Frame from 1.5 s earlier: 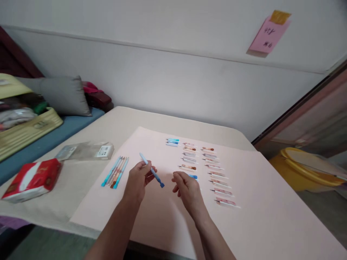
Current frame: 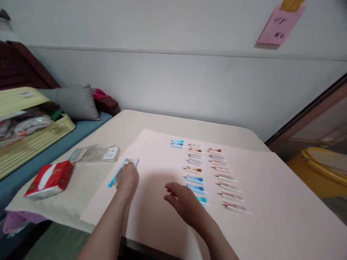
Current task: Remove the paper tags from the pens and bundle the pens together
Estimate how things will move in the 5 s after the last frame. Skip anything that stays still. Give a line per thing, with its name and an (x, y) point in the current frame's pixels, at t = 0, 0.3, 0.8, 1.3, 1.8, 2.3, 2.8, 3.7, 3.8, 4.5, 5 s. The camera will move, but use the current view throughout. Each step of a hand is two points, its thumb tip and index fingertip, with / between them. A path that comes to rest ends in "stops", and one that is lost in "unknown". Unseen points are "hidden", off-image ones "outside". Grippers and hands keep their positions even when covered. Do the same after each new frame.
blue pen with dark blue end: (135, 165) (134, 164) (134, 164) (133, 164) (128, 176) stops
pale blue pen front barrel: (176, 147) (176, 147) (176, 147) (176, 147) (176, 147) (176, 147) (173, 146) (157, 176) (155, 175) (155, 172) (153, 171)
thin white pen refill: (176, 144) (176, 144) (176, 144) (176, 144) (176, 144) (176, 144) (176, 144) (176, 144) (176, 144) (177, 149) (170, 161)
left hand: (134, 167)/(132, 168) (134, 166)/(131, 165) (131, 169)/(130, 171) (128, 170)/(128, 171) (185, 189)/(186, 191) (158, 168)/(159, 171) (151, 164)/(151, 166) (155, 172)/(153, 171) (154, 171)/(152, 171) (153, 168)/(152, 168) (151, 168)/(151, 168)
right hand: (169, 195)/(164, 190) (170, 194)/(166, 191) (171, 194)/(166, 191) (171, 193)/(167, 191) (178, 189)/(174, 190) (173, 186)/(171, 186) (178, 148)/(178, 147) (160, 171)/(160, 171) (163, 163)/(163, 165) (180, 149)/(181, 150) (180, 163)/(178, 165)

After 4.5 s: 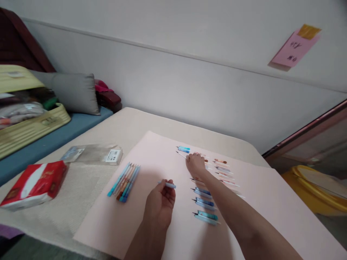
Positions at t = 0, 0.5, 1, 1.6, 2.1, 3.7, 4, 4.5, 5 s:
pale blue pen front barrel: (169, 185) (166, 183) (169, 186) (167, 183) (176, 187) (169, 183) (169, 183) (164, 182) (166, 185)
thin white pen refill: (183, 156) (186, 173) (192, 196) (186, 193) (187, 194) (179, 188) (179, 187) (174, 184) (176, 185)
blue pen rear barrel: (184, 151) (184, 151) (184, 151) (184, 151) (184, 151) (184, 150) (182, 154) (184, 163) (190, 186)
left hand: (167, 180)/(165, 180) (165, 180)/(164, 180) (168, 181)/(168, 181) (167, 180)/(165, 180) (177, 183)/(177, 185) (168, 179)/(166, 180) (167, 178)/(166, 180) (162, 178)/(161, 179) (164, 181)/(162, 182)
right hand: (189, 158)/(189, 158) (202, 179)/(198, 180) (216, 209)/(208, 205) (209, 207)/(202, 204) (197, 202)/(194, 204) (186, 157)/(185, 155) (186, 155)/(186, 152) (189, 166)/(187, 166) (202, 194)/(196, 190)

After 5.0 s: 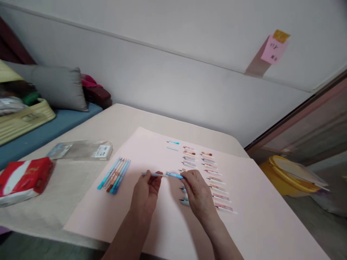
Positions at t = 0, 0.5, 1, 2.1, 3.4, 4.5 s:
pale blue pen front barrel: (153, 175) (155, 174) (155, 172) (158, 172) (160, 171) (160, 172)
blue pen rear barrel: (175, 176) (176, 178) (174, 179) (174, 180) stops
left hand: (151, 172)/(150, 173) (153, 171)/(152, 172) (154, 169)/(154, 171) (158, 169)/(157, 170) (163, 171)/(159, 166) (164, 171)/(162, 170)
right hand: (184, 180)/(179, 177) (186, 181)/(180, 179) (182, 183)/(177, 180) (177, 183)/(175, 182) (178, 182)/(179, 192) (179, 181)/(176, 192)

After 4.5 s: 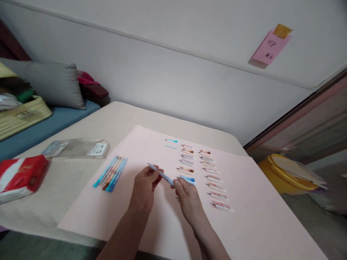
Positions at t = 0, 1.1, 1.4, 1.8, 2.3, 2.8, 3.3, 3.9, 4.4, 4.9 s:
pale blue pen front barrel: (156, 170) (151, 167) (144, 164) (130, 161) (129, 161) (128, 162) (125, 167) stops
blue pen rear barrel: (169, 181) (163, 189) (136, 199) hidden hidden hidden (116, 185) stops
pale turquoise pen front barrel: (171, 147) (171, 147) (171, 147) (171, 147) (171, 147) (171, 147) (171, 147) (170, 144) (155, 158) (151, 171)
left hand: (160, 169)/(158, 168) (154, 165)/(153, 163) (145, 170)/(144, 169) (130, 164)/(129, 163) (123, 167)/(124, 169) (124, 168)/(124, 169) (166, 173)/(164, 175) (158, 170)/(155, 171) (154, 170)/(153, 171) (152, 170)/(151, 170)
right hand: (175, 179)/(173, 190) (170, 185)/(166, 186) (170, 186)/(166, 188) (174, 185)/(169, 188) (172, 185)/(167, 188) (172, 185)/(167, 188) (178, 168)/(176, 171) (174, 149)/(174, 149) (165, 160)/(162, 159) (160, 165)/(157, 164)

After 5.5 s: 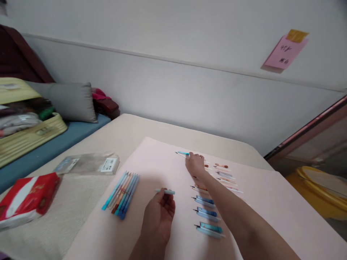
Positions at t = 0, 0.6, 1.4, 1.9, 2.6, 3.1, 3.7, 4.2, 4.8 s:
pale turquoise pen front barrel: (166, 191) (163, 189) (168, 192) (168, 190) (173, 193) (173, 194) (160, 189) (161, 187) (152, 187)
thin white pen refill: (182, 154) (175, 160) (183, 201) (183, 199) (183, 201) (186, 202) (172, 192) (173, 192) (166, 187)
turquoise pen rear barrel: (184, 153) (184, 153) (184, 153) (184, 153) (184, 153) (184, 153) (184, 153) (181, 154) (176, 186)
left hand: (165, 190)/(164, 190) (162, 186)/(162, 187) (166, 187)/(167, 188) (167, 186)/(168, 187) (175, 188)/(177, 192) (176, 188)/(176, 192) (161, 185)/(159, 187) (161, 184)/(160, 187) (154, 184)/(153, 185)
right hand: (189, 158)/(189, 156) (182, 165)/(180, 167) (203, 217)/(194, 210) (203, 215)/(194, 206) (189, 212)/(183, 206) (188, 205)/(190, 203) (179, 165)/(175, 165) (181, 154)/(182, 155) (182, 187)/(175, 186)

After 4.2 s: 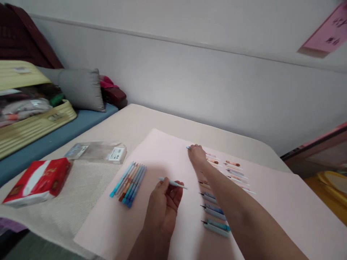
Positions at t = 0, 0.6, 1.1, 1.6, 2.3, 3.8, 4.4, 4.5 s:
pale turquoise pen front barrel: (171, 182) (161, 180) (161, 179) (183, 191) (185, 194) (188, 199) (187, 196) (187, 195)
thin white pen refill: (182, 187) (174, 182) hidden hidden hidden hidden hidden hidden
turquoise pen rear barrel: (189, 148) (185, 183) (175, 183) (202, 209) (206, 216) (211, 223) (209, 219) (208, 219)
left hand: (170, 179)/(169, 181) (162, 178)/(162, 179) (164, 176)/(164, 177) (189, 190)/(189, 192) (191, 193)/(188, 191) (196, 199)/(185, 186) (195, 198)/(181, 181) (195, 198)/(181, 180)
right hand: (190, 149)/(190, 150) (194, 183)/(185, 182) (188, 188)/(178, 186) (212, 214)/(201, 210) (213, 215)/(202, 214) (218, 222)/(206, 222) (214, 217)/(205, 219) (213, 215)/(205, 219)

